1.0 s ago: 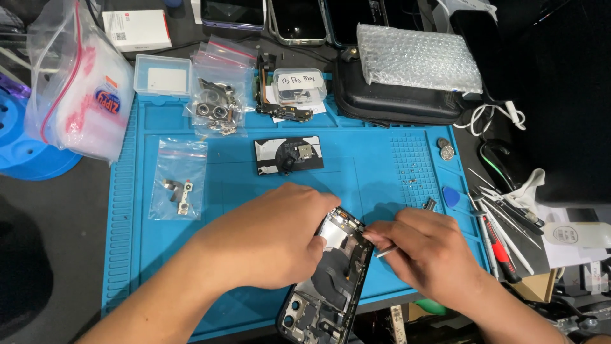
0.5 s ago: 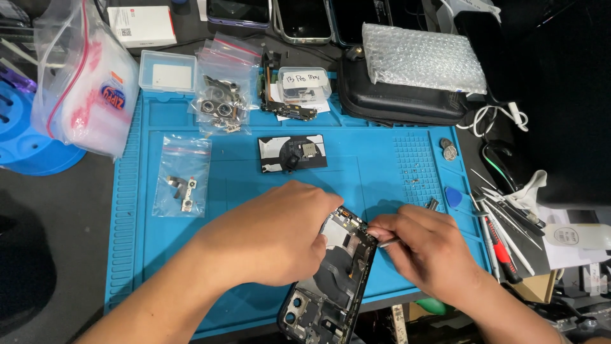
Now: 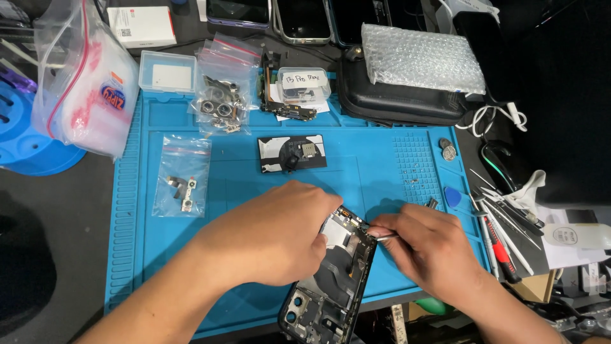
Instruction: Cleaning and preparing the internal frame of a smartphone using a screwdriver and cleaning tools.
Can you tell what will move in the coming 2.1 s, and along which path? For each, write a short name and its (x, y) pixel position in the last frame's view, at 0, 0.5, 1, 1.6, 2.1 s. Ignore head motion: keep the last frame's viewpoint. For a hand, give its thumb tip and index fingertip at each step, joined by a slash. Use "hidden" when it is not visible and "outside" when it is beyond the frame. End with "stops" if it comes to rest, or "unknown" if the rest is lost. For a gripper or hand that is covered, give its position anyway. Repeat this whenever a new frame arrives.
opened smartphone frame: (332, 275) (331, 278) (329, 279) (328, 278) (320, 254)
thin silver metal tool: (388, 238) (392, 250) (388, 252) (388, 238) (459, 194)
left hand: (317, 238)/(304, 241) (316, 239)/(312, 248) (321, 240)/(318, 243) (324, 240)/(324, 240) (313, 218)/(300, 234)
right hand: (379, 234)/(376, 228) (378, 247)/(374, 238) (375, 248)/(378, 241) (379, 237)/(377, 236) (453, 197)/(455, 197)

